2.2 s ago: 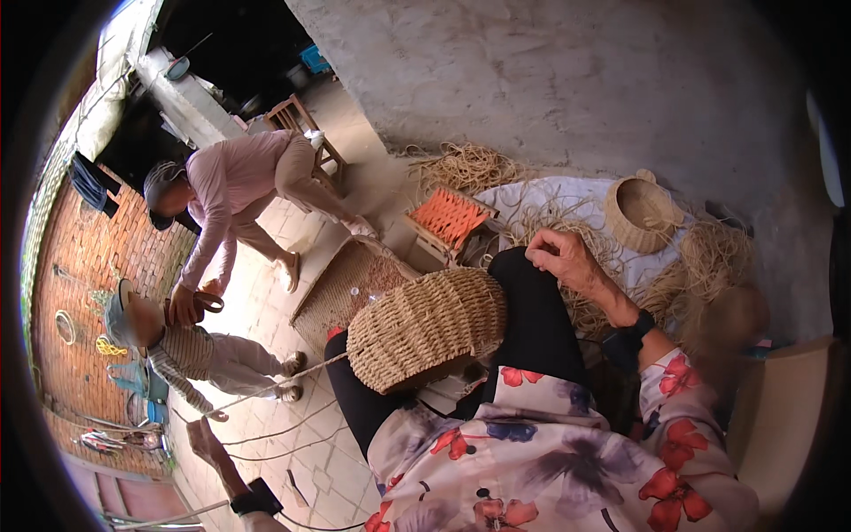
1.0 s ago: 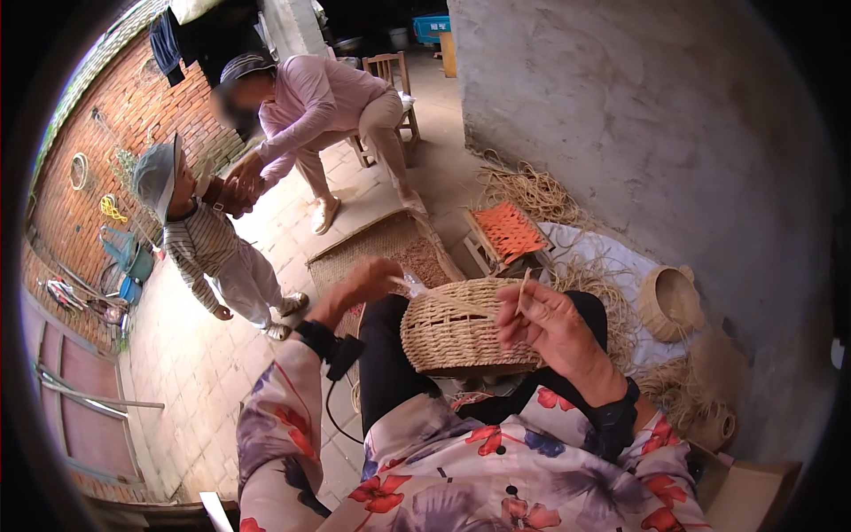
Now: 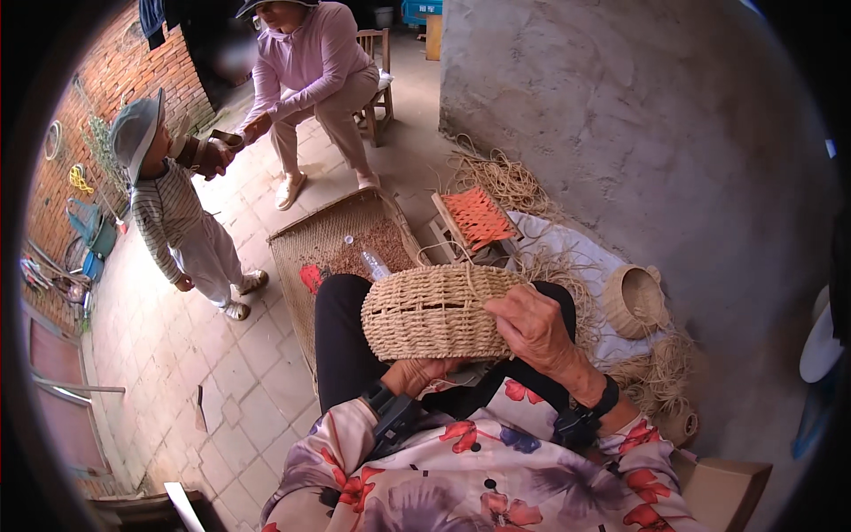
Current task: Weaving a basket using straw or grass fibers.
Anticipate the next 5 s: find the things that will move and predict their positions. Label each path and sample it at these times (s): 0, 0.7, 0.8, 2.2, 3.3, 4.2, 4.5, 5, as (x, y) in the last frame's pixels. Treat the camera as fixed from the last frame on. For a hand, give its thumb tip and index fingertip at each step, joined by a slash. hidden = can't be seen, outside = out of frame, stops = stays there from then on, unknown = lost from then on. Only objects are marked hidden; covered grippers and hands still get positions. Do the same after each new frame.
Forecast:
large woven straw basket: (444, 313) (441, 314) (442, 313) (427, 309) (441, 309) hidden hidden (441, 317)
long twisted straw cord: (471, 277) (474, 280) (474, 279) (432, 251) (416, 251) (490, 268) (482, 274) (507, 275)
right hand: (501, 318)/(492, 307) (507, 327)/(492, 312) (507, 325)/(492, 311) (462, 303)/(466, 297) (473, 302)/(471, 294) (483, 378)/(489, 373) (485, 381)/(491, 374) (501, 350)/(507, 343)

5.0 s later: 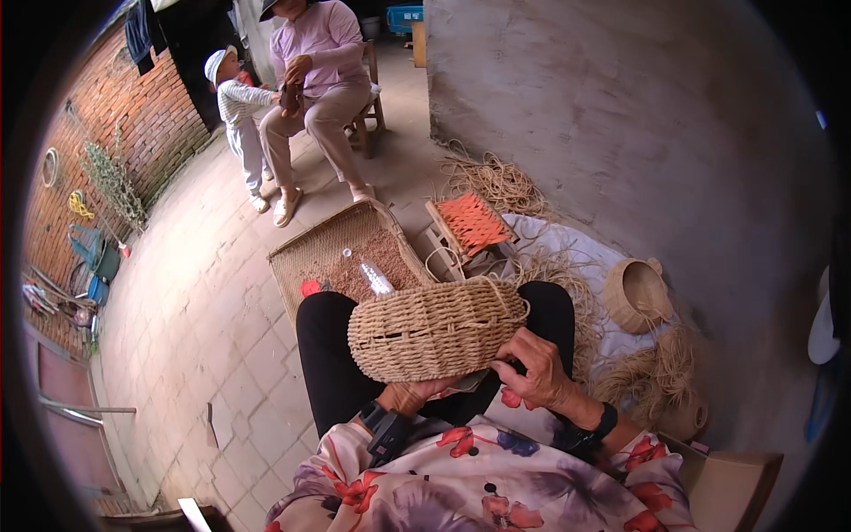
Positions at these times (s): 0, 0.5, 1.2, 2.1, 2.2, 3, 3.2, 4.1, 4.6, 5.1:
large woven straw basket: (437, 330) (438, 332) (435, 329) (446, 322) (457, 320) (441, 323) (445, 323) (452, 317) stops
long twisted straw cord: (497, 290) (487, 289) (470, 309) (397, 335) (326, 363) (296, 381) (552, 306) (330, 322) (303, 317) (449, 362)
left hand: (421, 330)/(450, 324) (436, 330)/(455, 323) (444, 425)/(450, 430) (399, 348)/(397, 338) (401, 346)/(397, 342) (240, 313)/(245, 321) (402, 333)/(390, 324) (424, 333)/(411, 311) (239, 310)/(237, 311) (433, 356)/(422, 346)
right hand: (496, 364)/(500, 357) (461, 339)/(465, 333) (466, 326)/(465, 303) (395, 336)/(390, 328) (360, 365)/(349, 355) (535, 331)/(533, 314) (594, 286)/(595, 282) (550, 315)/(546, 305) (547, 322)/(547, 314) (544, 323)/(547, 315)

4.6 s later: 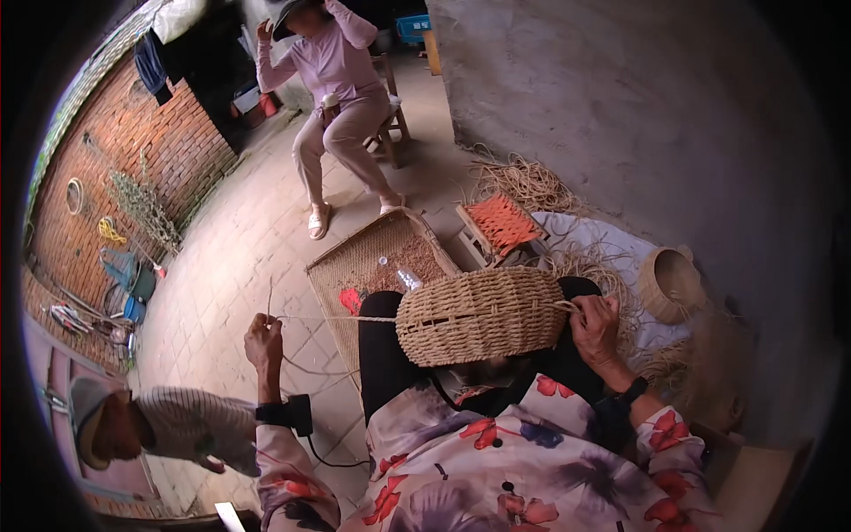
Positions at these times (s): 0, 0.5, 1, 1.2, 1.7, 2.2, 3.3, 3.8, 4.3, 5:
long twisted straw cord: (343, 318) (483, 353) (327, 337) (365, 342) (427, 321) (398, 267) (390, 272) (377, 247) (450, 284) (516, 274)
left hand: (281, 316)/(279, 316) (466, 347)/(456, 338) (246, 338)/(242, 338) (335, 321)/(335, 312) (430, 330)/(420, 330) (409, 308)/(407, 316) (450, 401)/(460, 397) (346, 246)/(360, 233) (466, 357)/(483, 357) (476, 313)/(504, 306)
right hand: (577, 311)/(576, 303) (574, 312)/(576, 304) (573, 305)/(577, 297) (555, 310)/(554, 297) (553, 310)/(552, 300) (538, 318)/(530, 304) (438, 209)/(432, 198) (550, 232)/(548, 233) (465, 320)/(456, 309) (524, 284)/(517, 270)

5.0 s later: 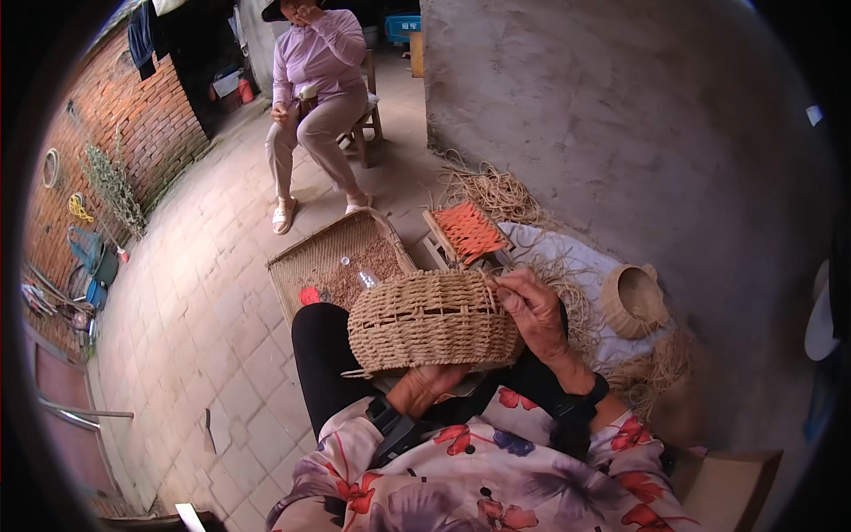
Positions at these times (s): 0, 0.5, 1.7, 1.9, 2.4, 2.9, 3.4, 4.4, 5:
large woven straw basket: (433, 322) (439, 312) (437, 311) (439, 312) (437, 308) (437, 310) (436, 311) (435, 312) (451, 314)
long twisted straw cord: (489, 285) (513, 279) (484, 295) (490, 301) (480, 283) (469, 285) (462, 296) (451, 298) (393, 300)
left hand: (445, 322)/(473, 316) (439, 354)/(466, 337) (438, 365)/(457, 342) (446, 356)/(451, 332) (430, 349)/(439, 328) (438, 354)/(446, 332) (438, 341)/(450, 318) (426, 344)/(451, 323) (404, 314)/(397, 289)
right hand: (497, 295)/(490, 281) (517, 312)/(513, 302) (497, 303)/(499, 295) (499, 303)/(503, 298) (483, 283)/(483, 274) (486, 297)/(478, 287) (482, 302)/(469, 293) (456, 304)/(463, 296) (528, 297)/(531, 301)

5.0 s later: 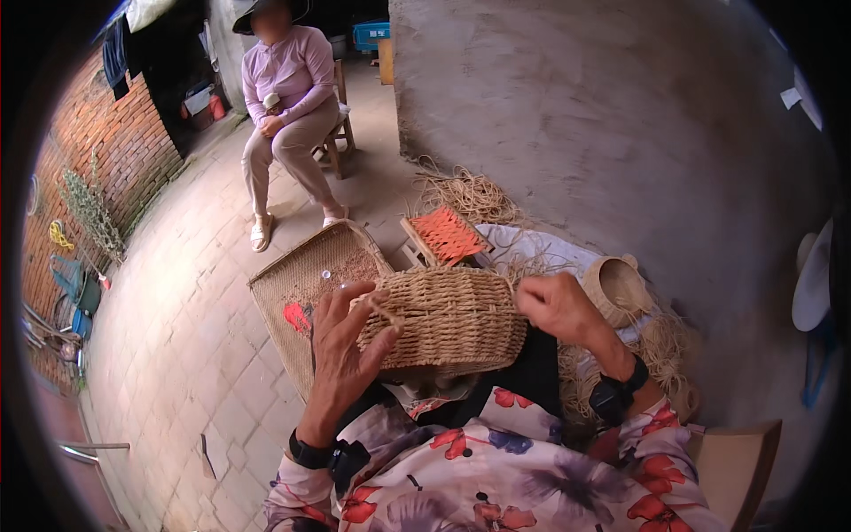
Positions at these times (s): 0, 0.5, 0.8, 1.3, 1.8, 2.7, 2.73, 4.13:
long twisted straw cord: (386, 314) (518, 297) (513, 290) (513, 297) (313, 317) (324, 324) stops
left hand: (398, 328)/(389, 304) (440, 304)/(444, 292) (435, 308)/(438, 301) (415, 301)/(419, 304) (226, 323)/(239, 326) (278, 334)/(279, 340) (273, 340)/(274, 346) (289, 352)/(290, 355)
right hand: (516, 300)/(518, 304) (517, 274)/(498, 282) (495, 263)/(488, 271) (516, 269)/(502, 272) (521, 273)/(515, 282) stops

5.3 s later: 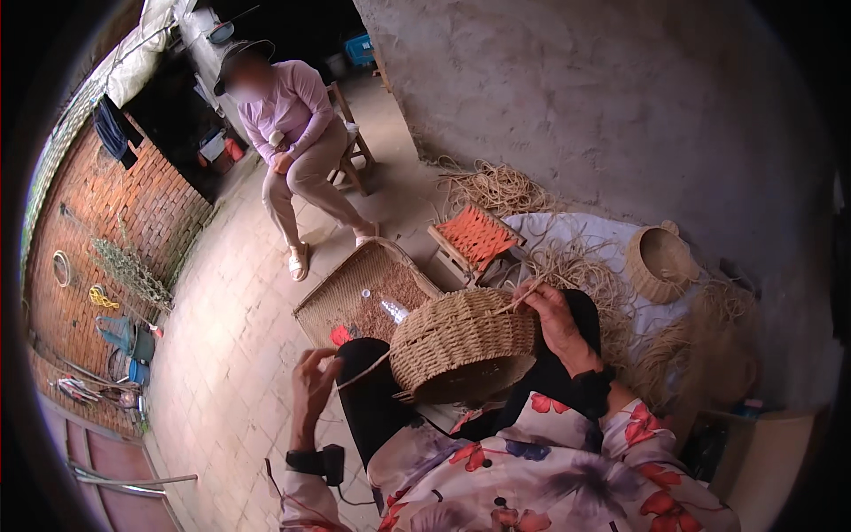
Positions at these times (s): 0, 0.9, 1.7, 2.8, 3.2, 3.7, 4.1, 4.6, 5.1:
large woven straw basket: (464, 346) (464, 345) (468, 343) (454, 350) (456, 352) (450, 353) (453, 353) (451, 352) (442, 342)
long twisted straw cord: (364, 371) (328, 372) (361, 352) (346, 374) (356, 383) (569, 267) (516, 274) (455, 332) (512, 285)
left hand: (338, 368)/(332, 358) (268, 396)/(263, 389) (326, 367)/(323, 371) (431, 358)/(452, 346) (473, 373)/(485, 358) (445, 350)/(465, 343) (448, 350)/(469, 343) (450, 366)/(473, 353) (468, 365)/(476, 344)
right hand: (524, 294)/(517, 293) (515, 302)/(510, 301) (555, 291)/(550, 287) (488, 300)/(492, 294) (417, 361)/(410, 346) (633, 180)/(628, 171) (556, 278)/(551, 274) (496, 334)/(490, 331) (484, 342)/(487, 341)

